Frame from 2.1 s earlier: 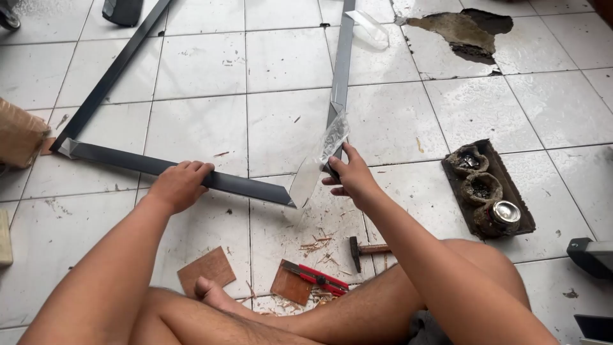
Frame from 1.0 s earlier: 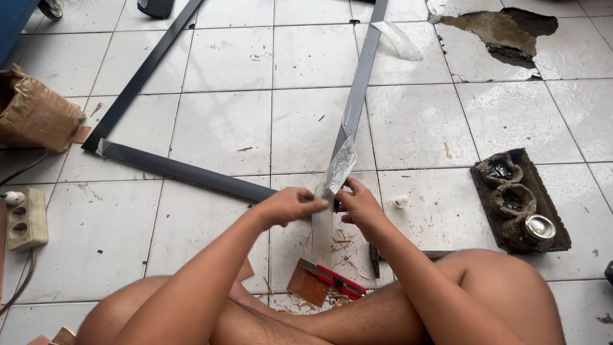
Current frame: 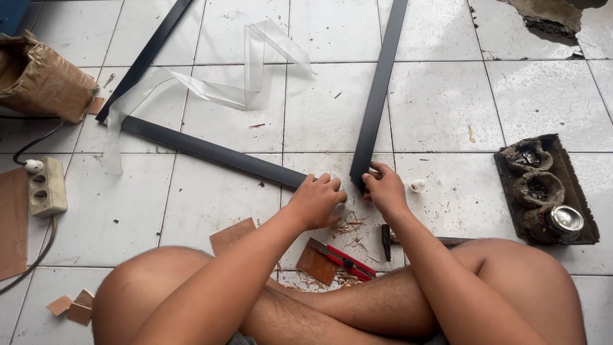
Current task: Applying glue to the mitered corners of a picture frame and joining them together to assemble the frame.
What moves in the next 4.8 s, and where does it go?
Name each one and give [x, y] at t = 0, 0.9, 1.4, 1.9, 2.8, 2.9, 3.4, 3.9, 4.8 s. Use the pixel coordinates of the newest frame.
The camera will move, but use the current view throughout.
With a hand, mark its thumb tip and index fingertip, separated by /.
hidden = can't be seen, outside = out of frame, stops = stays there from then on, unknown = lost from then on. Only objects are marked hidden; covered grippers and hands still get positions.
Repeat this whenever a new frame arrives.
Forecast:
long black frame molding: [380, 84] [377, 85] [373, 90] [378, 94] [364, 101] [367, 102] [363, 115] [362, 120] [358, 125]
left hand: [336, 214]/[339, 198] [326, 197]/[312, 188] [318, 177]/[312, 173] [354, 211]/[346, 209] [313, 199]/[308, 169] [312, 201]/[308, 179] [325, 208]/[316, 187] stops
right hand: [365, 176]/[373, 166] [357, 173]/[362, 171] [353, 174]/[356, 174] [363, 172]/[364, 173] [346, 178]/[352, 178] [347, 179]/[353, 181] [347, 188]/[353, 193] [345, 187]/[352, 199] [342, 185]/[349, 197]

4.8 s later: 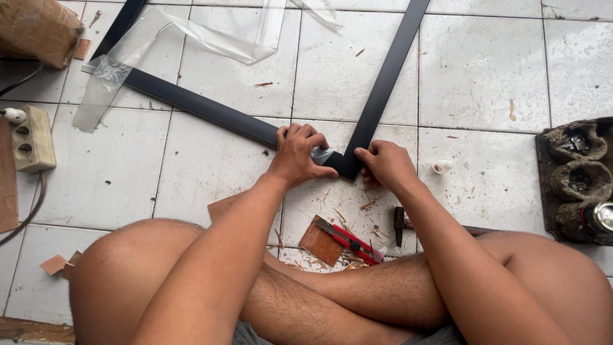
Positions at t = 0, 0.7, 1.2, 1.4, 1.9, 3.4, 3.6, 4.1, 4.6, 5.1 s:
long black frame molding: [384, 81] [382, 84] [386, 79] [386, 79] [381, 83] [387, 80] [387, 80] [387, 77] [391, 76] [396, 65]
left hand: [339, 174]/[325, 149] [340, 175]/[326, 150] [341, 174]/[328, 149] [339, 174]/[334, 147] [341, 175]/[341, 152] [343, 171]/[365, 154] [344, 171]/[364, 158] [347, 168]/[364, 157] [345, 169]/[363, 161] [352, 171]/[366, 157]
right hand: [359, 151]/[365, 165] [350, 147]/[370, 167] [364, 194]/[372, 194] [371, 157]/[368, 177] [363, 156]/[360, 179] [355, 170]/[361, 181] [359, 175]/[362, 184] [361, 170]/[357, 185] [358, 168]/[358, 186] [487, 119]/[468, 146]

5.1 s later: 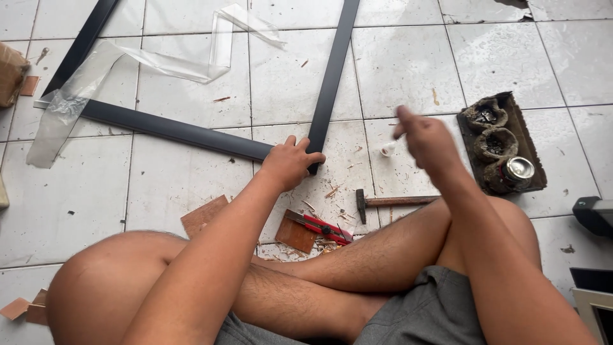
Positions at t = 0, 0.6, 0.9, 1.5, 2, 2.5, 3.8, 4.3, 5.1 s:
long black frame molding: [332, 77] [333, 77] [329, 82] [331, 83] [330, 85] [328, 88] [327, 92] stops
small white glue bottle: [387, 149] [399, 149] [364, 162] [336, 184] [333, 185] [330, 185] [328, 184] [328, 184] [371, 155]
right hand: [404, 111]/[395, 136] [387, 155]/[393, 140] [351, 157]/[349, 153] [333, 196]/[341, 189] [331, 197]/[340, 191] [329, 198]/[337, 193] [327, 193]/[336, 192] [328, 193]/[335, 191] [367, 161]/[371, 151]

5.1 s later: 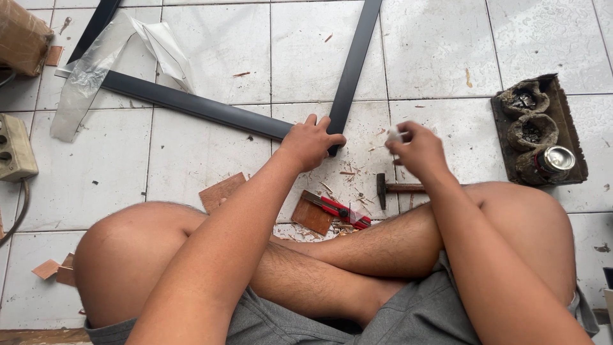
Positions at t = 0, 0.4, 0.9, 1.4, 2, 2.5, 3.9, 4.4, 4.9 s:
long black frame molding: [352, 70] [357, 66] [357, 65] [360, 67] [360, 67] [347, 57] [342, 70] [337, 64] [345, 51]
short black frame molding: [196, 107] [197, 106] [192, 105] [198, 117] [198, 117] [191, 98] [197, 101] [186, 102] [185, 102]
small white glue bottle: [396, 137] [434, 117] [436, 122] [424, 125] stops
left hand: [326, 151]/[340, 140] [334, 152]/[341, 141] [337, 155]/[344, 140] [328, 165]/[335, 135] [315, 127]/[309, 150] [318, 162]/[304, 125] [323, 164]/[317, 129] [312, 159]/[328, 138] [317, 153]/[331, 141]
right hand: [391, 144]/[396, 133] [428, 120]/[437, 114] [426, 128]/[436, 122] [447, 139]/[473, 132] [406, 132]/[413, 127] [334, 123]/[341, 134] [333, 128]/[336, 117] [326, 153]/[342, 138] [454, 129]/[466, 125]

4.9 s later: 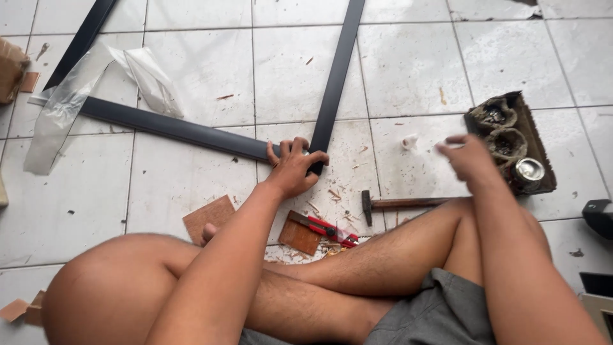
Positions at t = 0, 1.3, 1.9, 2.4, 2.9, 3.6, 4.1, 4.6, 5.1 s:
long black frame molding: [335, 80] [332, 97] [333, 100] [334, 100] [332, 101] [333, 100] [333, 98] [336, 93] [333, 89]
small white glue bottle: [409, 143] [333, 188] [333, 188] [333, 188] [332, 187] [353, 175] [376, 142] [407, 142] [400, 150]
left hand: [310, 175]/[323, 163] [307, 177]/[320, 166] [307, 177]/[320, 166] [308, 177]/[321, 166] [307, 177]/[320, 167] [308, 178]/[322, 165] [318, 179]/[323, 163] [321, 178]/[324, 163] [313, 147]/[308, 150]
right hand: [440, 150]/[450, 146] [335, 199]/[344, 194] [334, 199]/[343, 195] [333, 197]/[343, 195] [332, 197]/[343, 194] [349, 181]/[351, 177] [372, 149]/[377, 140] [396, 144]/[402, 139] [390, 157]/[405, 143]

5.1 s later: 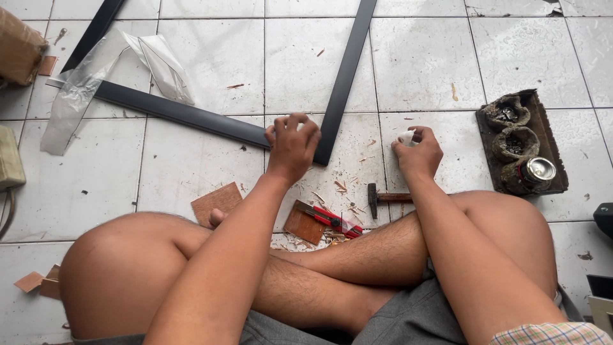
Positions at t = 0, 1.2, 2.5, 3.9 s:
left hand: [320, 132]/[314, 136] [276, 160]/[284, 155] [303, 153]/[295, 164] [279, 130]/[241, 139]
right hand: [397, 145]/[413, 132] [349, 137]/[345, 166] [344, 150]/[337, 145] [359, 133]/[361, 114]

